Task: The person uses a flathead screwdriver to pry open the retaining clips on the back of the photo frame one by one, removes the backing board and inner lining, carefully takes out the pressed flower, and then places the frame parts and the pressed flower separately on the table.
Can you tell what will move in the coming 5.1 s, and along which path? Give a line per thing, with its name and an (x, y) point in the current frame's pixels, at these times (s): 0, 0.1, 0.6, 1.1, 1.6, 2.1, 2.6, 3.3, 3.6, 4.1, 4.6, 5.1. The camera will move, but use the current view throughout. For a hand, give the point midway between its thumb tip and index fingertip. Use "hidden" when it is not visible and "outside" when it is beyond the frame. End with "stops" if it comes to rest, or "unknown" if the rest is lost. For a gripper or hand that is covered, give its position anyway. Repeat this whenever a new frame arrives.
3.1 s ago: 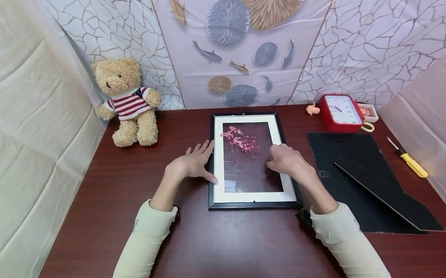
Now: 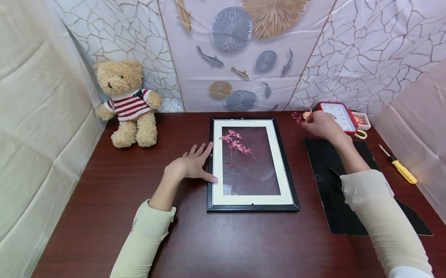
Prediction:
small pink pressed flower sprig: (242, 149) (242, 149) (242, 149) (242, 149) (242, 148) (241, 148) (252, 146) (286, 124) (291, 121) stops
right hand: (306, 130) (293, 132) (263, 163) (265, 161) (261, 162) (263, 161) (268, 158) (298, 137) (301, 132) (302, 129) (239, 158) (236, 168)

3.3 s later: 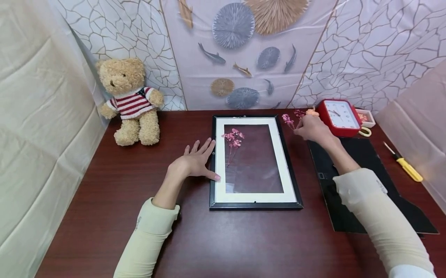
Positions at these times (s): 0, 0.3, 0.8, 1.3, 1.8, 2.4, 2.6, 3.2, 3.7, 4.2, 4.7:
branched pink pressed flower sprig: (233, 139) (233, 139) (233, 139) (233, 139) (232, 139) (232, 139) (232, 139) (231, 142) (250, 124) (278, 114) (289, 114)
right hand: (301, 135) (304, 130) (305, 127) (241, 156) (238, 166) (242, 165) (248, 165) (254, 163) (268, 152) (294, 142) (304, 137)

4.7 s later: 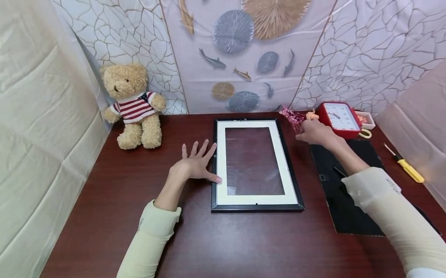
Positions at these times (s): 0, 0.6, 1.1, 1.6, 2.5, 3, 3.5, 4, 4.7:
left hand: (223, 161) (223, 161) (223, 161) (225, 157) (229, 165) (231, 163) (230, 163) (229, 161) (223, 152)
right hand: (304, 139) (300, 137) (286, 135) (280, 152) (281, 154) (283, 155) (288, 150) (286, 155) (286, 143)

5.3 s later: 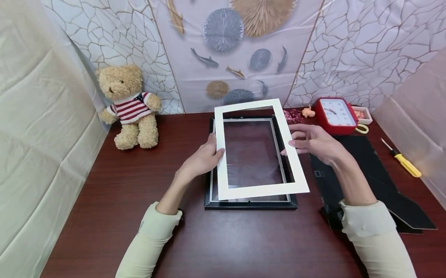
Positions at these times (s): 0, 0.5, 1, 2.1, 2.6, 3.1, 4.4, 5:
white mat board: (256, 147) (279, 154) (315, 162) (342, 178) (336, 179) (330, 180) stops
left hand: (225, 141) (247, 145) (278, 148) (308, 164) (310, 164) (310, 163) (208, 148) (210, 149)
right hand: (290, 135) (315, 142) (351, 152) unknown

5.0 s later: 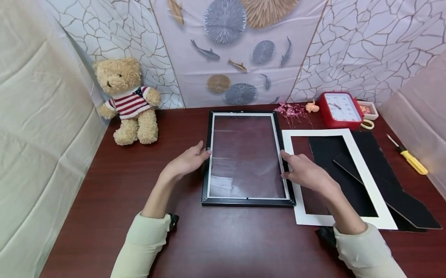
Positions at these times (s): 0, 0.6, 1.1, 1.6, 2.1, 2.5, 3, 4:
left hand: (211, 146) (206, 138) (209, 138) (213, 143) (216, 149) (217, 151) (217, 152) (214, 139)

